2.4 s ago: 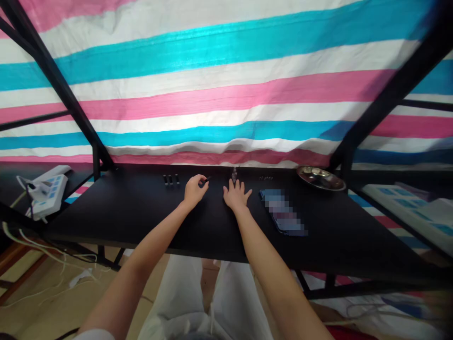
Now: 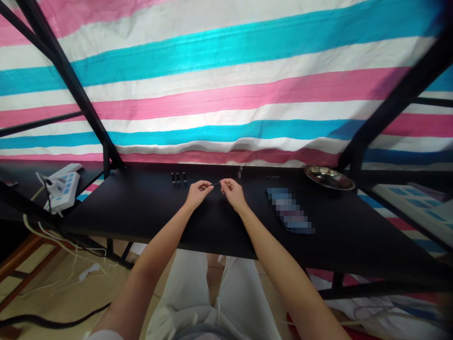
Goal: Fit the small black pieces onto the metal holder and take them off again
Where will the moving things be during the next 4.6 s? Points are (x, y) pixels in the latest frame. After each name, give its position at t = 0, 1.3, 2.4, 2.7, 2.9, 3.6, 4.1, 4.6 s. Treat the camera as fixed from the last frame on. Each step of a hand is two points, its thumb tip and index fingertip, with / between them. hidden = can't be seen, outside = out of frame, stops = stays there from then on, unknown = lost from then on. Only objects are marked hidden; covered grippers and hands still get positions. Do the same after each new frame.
small black piece with thin stem: (208, 187) (190, 175) stops
small silvery tube: (218, 185) hidden hidden (190, 180) stops
small black piece with thin stem: hidden hidden hidden hidden hidden (220, 179) (210, 186) (210, 185)
small silvery tube: (239, 175) (239, 175) (239, 175) (239, 175) (239, 175) (239, 175) (239, 175) (230, 178)
left hand: (214, 187)/(212, 185) (192, 175)/(191, 174) (209, 174)/(213, 168) (226, 180)/(233, 169) (229, 178)/(236, 167) (221, 179)/(222, 178) (213, 187)/(214, 185) (213, 187)/(214, 185)
right hand: (221, 182)/(220, 183) (222, 183)/(219, 183) (229, 185)/(228, 178) (233, 189)/(238, 179) (232, 190)/(238, 179) (229, 185)/(235, 179) (229, 181)/(237, 176) (227, 189)/(228, 182)

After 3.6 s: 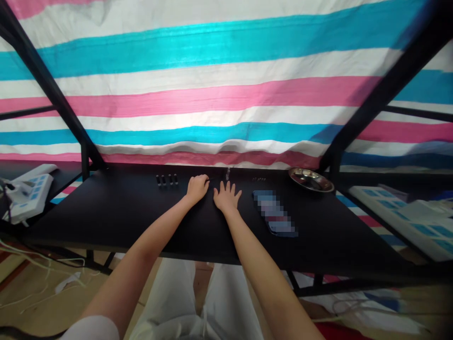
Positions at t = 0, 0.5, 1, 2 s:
small black piece with thin stem: (207, 182) (196, 190) (197, 189) (198, 185)
small silvery tube: (227, 177) (227, 177) (217, 181) (211, 184)
left hand: (208, 182)/(209, 181) (199, 191)/(200, 189) stops

